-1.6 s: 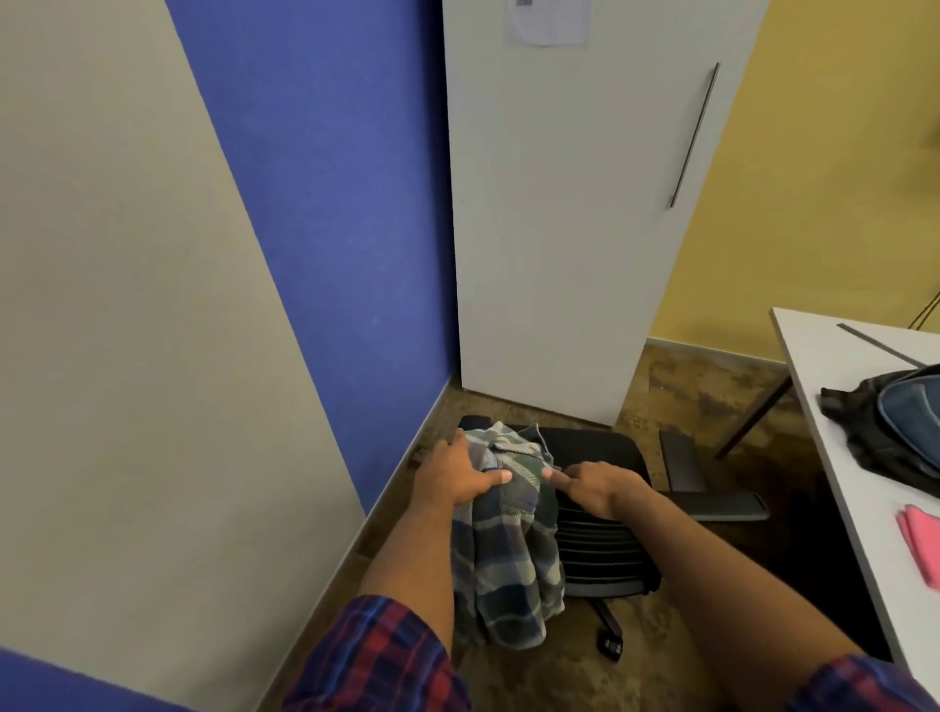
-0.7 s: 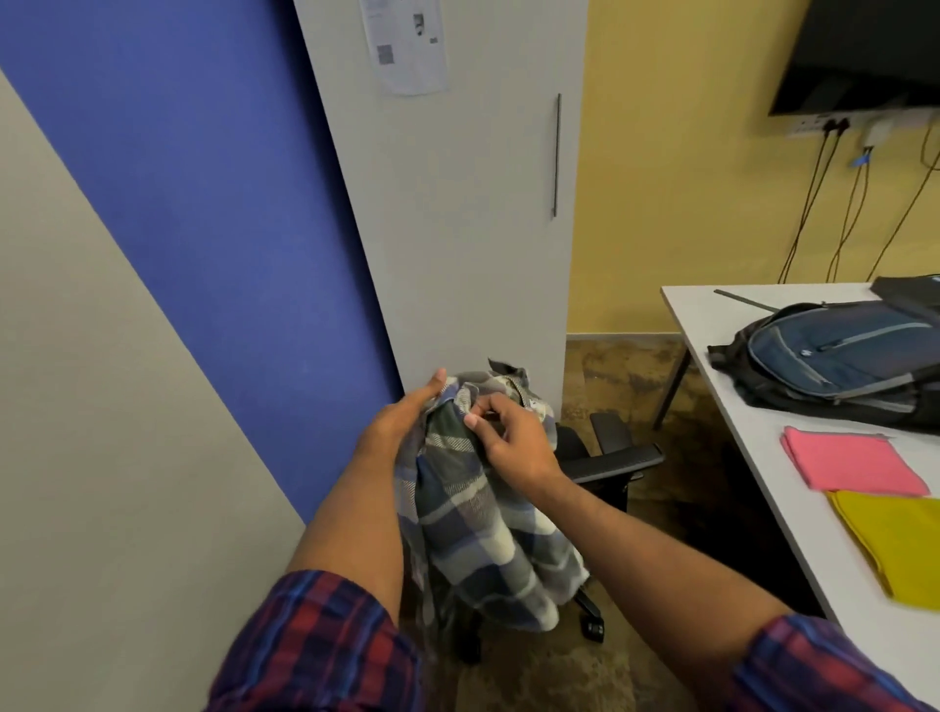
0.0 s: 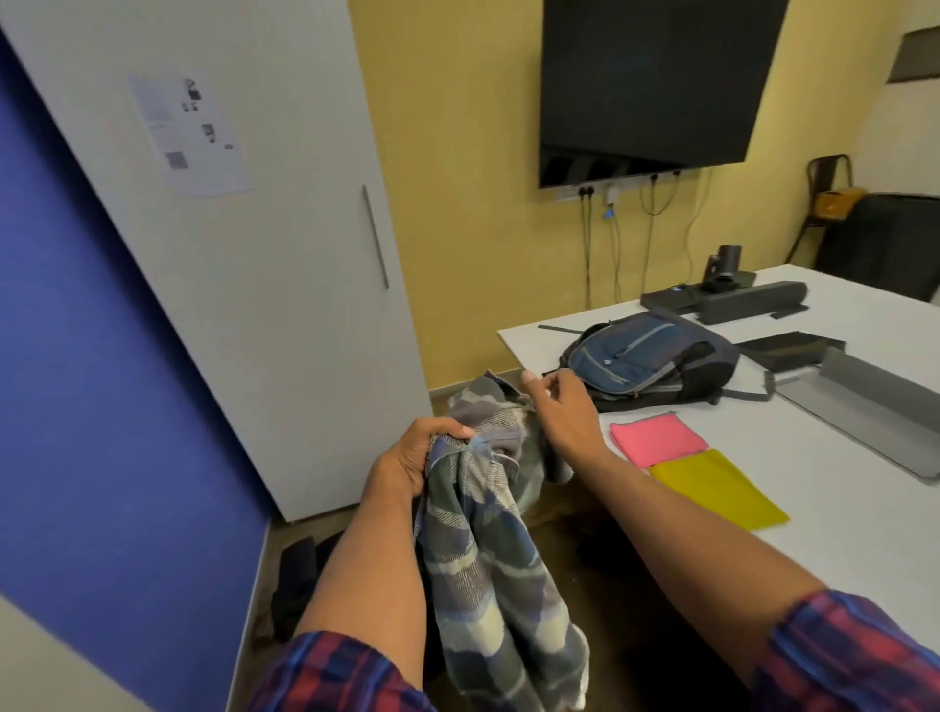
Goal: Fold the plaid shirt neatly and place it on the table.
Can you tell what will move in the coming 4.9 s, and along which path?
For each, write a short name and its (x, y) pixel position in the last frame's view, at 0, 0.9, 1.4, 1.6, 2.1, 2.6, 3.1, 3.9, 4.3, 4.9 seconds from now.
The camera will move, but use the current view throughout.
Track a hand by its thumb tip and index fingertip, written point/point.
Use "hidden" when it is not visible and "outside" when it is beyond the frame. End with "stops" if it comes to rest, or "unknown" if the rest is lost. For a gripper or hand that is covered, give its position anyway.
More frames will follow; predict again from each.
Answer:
green and grey plaid shirt: (492, 543) (662, 538) (938, 597) outside outside outside outside outside outside outside
left hand: (475, 444)/(487, 443) (593, 473)/(588, 452) outside outside outside outside outside outside outside outside
right hand: (524, 373)/(539, 399) (681, 412)/(672, 409) outside outside outside outside outside outside outside outside

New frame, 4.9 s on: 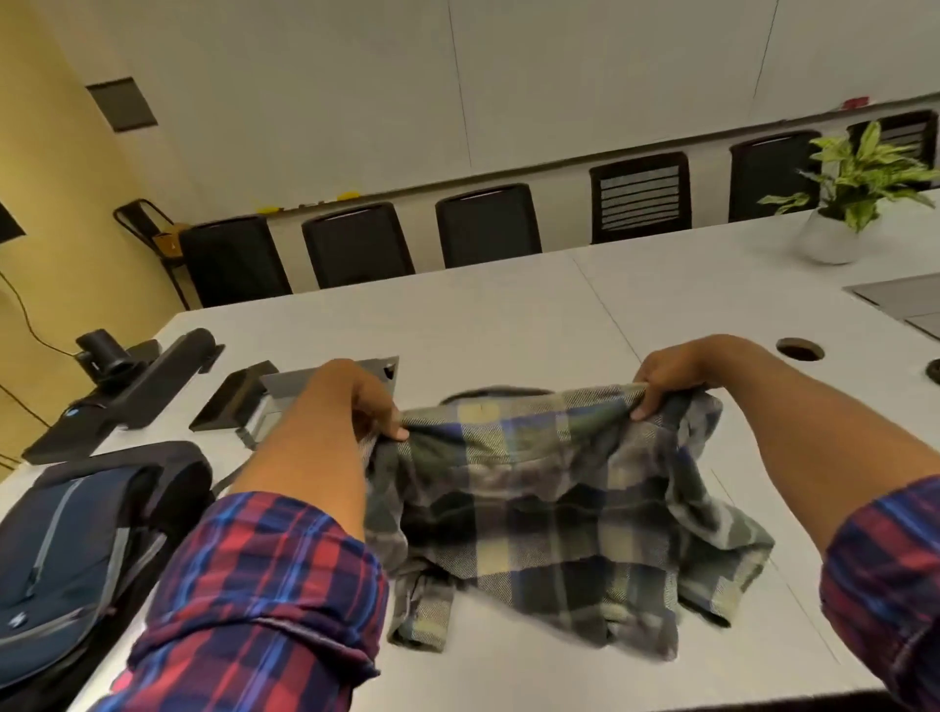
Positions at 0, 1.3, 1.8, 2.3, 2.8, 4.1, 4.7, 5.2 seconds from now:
green and grey plaid shirt: (543, 506) (523, 513) (511, 515) (505, 508) (511, 516) (512, 496) stops
left hand: (402, 454)/(374, 442) (491, 573)/(450, 540) (456, 599)/(397, 560) (427, 610)/(384, 566) (351, 546)/(357, 550) (459, 574)/(409, 595) (444, 589)/(421, 558) (444, 510)/(399, 557)
right hand: (643, 425)/(647, 419) (592, 550)/(613, 519) (607, 585)/(642, 586) (626, 526)/(626, 539) (642, 552)/(650, 551) (620, 490)/(604, 502) (626, 492)/(619, 496) (625, 456)/(618, 461)

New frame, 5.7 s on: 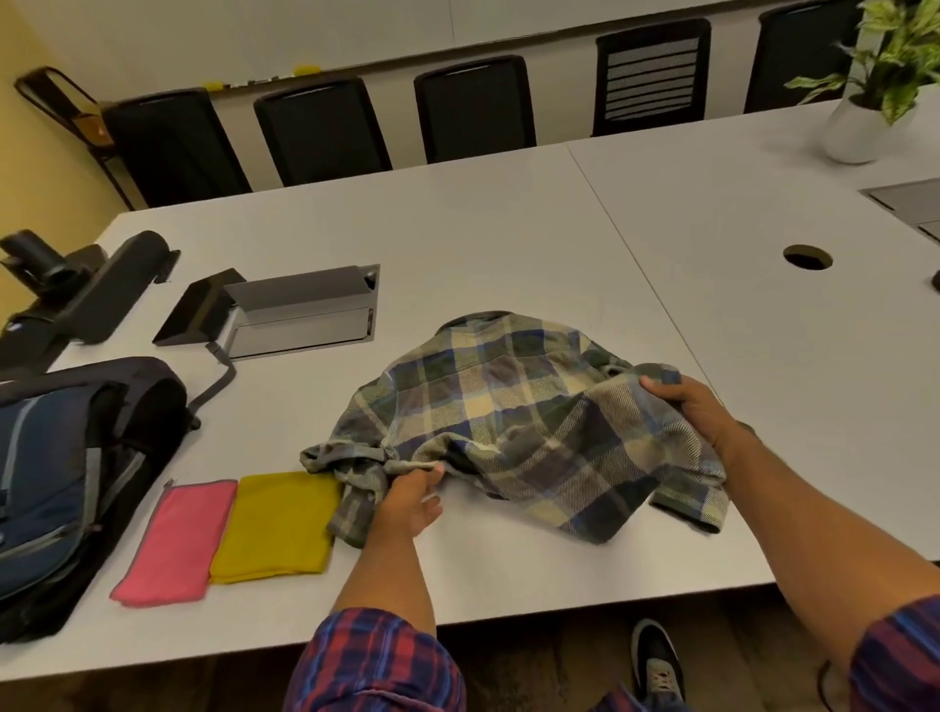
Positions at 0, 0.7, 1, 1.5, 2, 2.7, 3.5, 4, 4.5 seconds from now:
green and grey plaid shirt: (521, 420) (513, 428) (519, 435) (515, 434) (517, 455) (520, 466) (523, 465) (520, 462) (518, 440)
left hand: (445, 472)/(438, 471) (417, 467)/(414, 461) (409, 436)/(395, 449) (393, 451)/(376, 447) (414, 490)/(358, 467) (438, 483)/(408, 447) (461, 490)/(436, 416) (476, 489)/(444, 418) (466, 458)/(446, 389)
right hand: (640, 381)/(632, 386) (658, 410)/(658, 411) (662, 416)/(661, 412) (664, 440)/(661, 440) (686, 502)/(684, 471) (630, 495)/(623, 436) (594, 443)/(585, 384) (586, 460)/(577, 401) (580, 434)/(575, 380)

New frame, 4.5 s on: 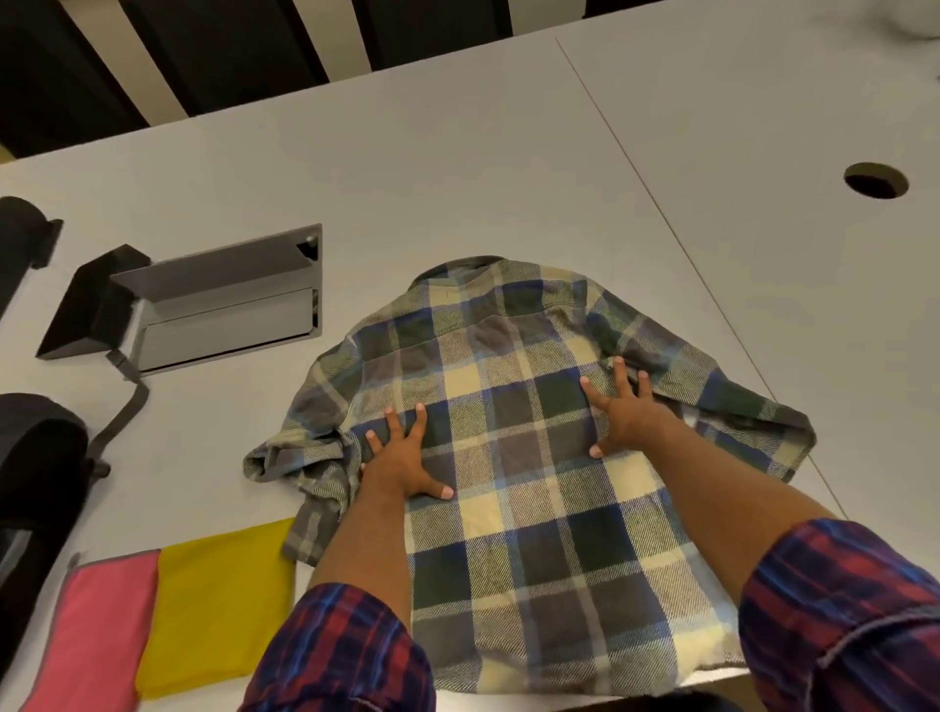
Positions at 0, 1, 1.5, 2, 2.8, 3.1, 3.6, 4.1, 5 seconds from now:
green and grey plaid shirt: (517, 470) (516, 465) (525, 463) (528, 466) (530, 493) (529, 487) (528, 486) (519, 484) (509, 492)
left hand: (451, 501)/(419, 406) (549, 551)/(547, 489) (549, 576)/(543, 496) (558, 570)/(550, 506) (763, 470)/(689, 448) (681, 463)/(677, 443) (733, 481)/(661, 439) (407, 581)/(345, 545) (355, 598)/(335, 602)
right hand: (596, 458)/(586, 380) (641, 448)/(644, 423) (726, 474)/(782, 483) (818, 452)/(820, 432) (701, 464)/(729, 414) (683, 487)/(711, 417) (714, 557)/(744, 531) (722, 568)/(725, 554) (707, 566)/(703, 572)

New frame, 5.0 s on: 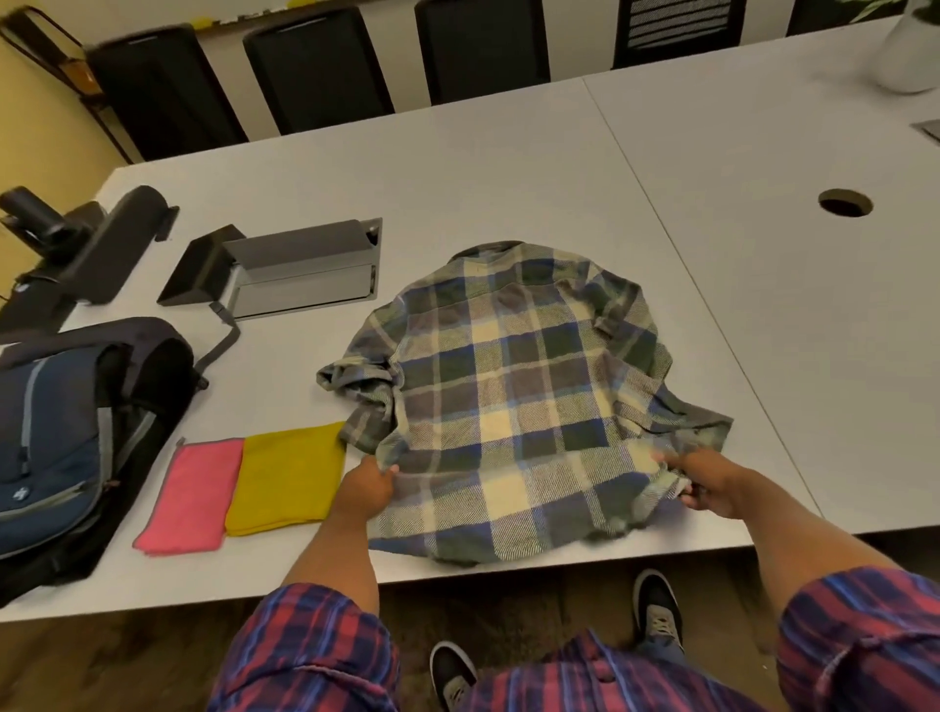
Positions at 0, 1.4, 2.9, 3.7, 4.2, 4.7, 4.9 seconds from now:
left hand: (394, 465)/(377, 473) (397, 511)/(385, 490) (400, 525)/(383, 496) (455, 512)/(434, 480) stops
right hand: (661, 461)/(660, 472) (703, 514)/(696, 503) (590, 551)/(579, 533) (606, 560)/(579, 532) (623, 560)/(597, 544) (602, 553)/(597, 539) (588, 545)/(586, 540)

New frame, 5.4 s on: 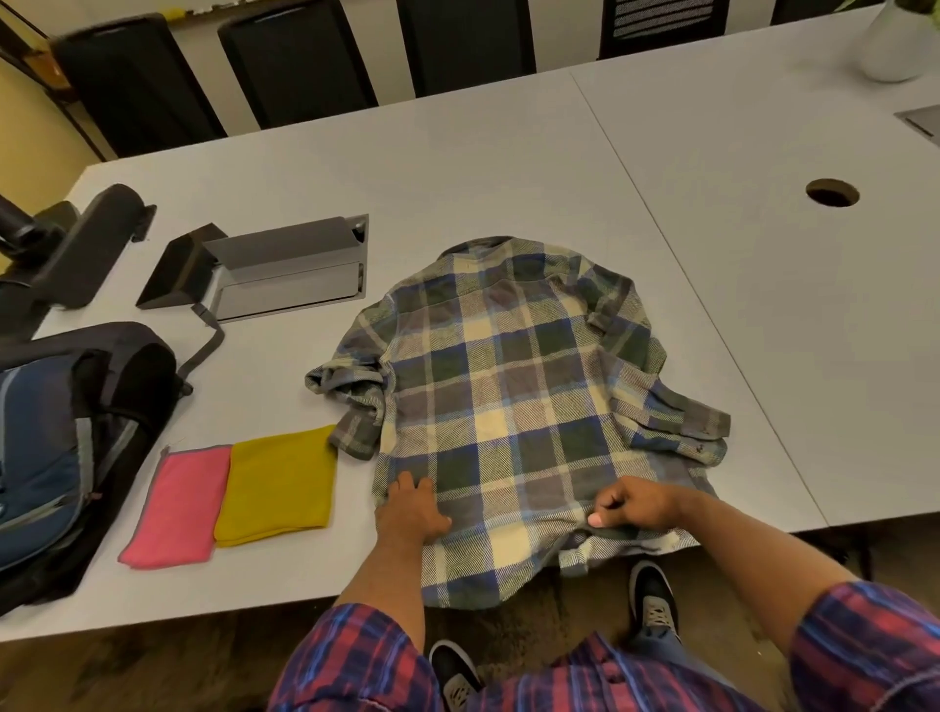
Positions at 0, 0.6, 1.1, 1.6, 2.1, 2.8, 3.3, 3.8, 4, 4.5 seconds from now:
green and grey plaid shirt: (508, 414) (509, 416) (507, 416) (509, 417) (515, 415) (507, 389) (511, 388) (514, 388) (510, 396) (526, 386)
left hand: (449, 518)/(427, 485) (431, 519)/(409, 494) (419, 545)/(376, 517) (412, 549)/(386, 513) (455, 414)/(438, 385) (468, 384)/(422, 337) (464, 378)/(439, 329) (608, 445)/(580, 393) (614, 467)/(591, 407) (622, 457)/(597, 416)
right hand: (590, 521)/(610, 533) (647, 484)/(667, 479) (677, 495)/(708, 483) (716, 504)/(731, 492) (578, 366)/(597, 333) (573, 362)/(596, 313) (575, 355)/(592, 307) (657, 382)/(679, 357) (671, 403)/(700, 405) (828, 283)/(838, 294)

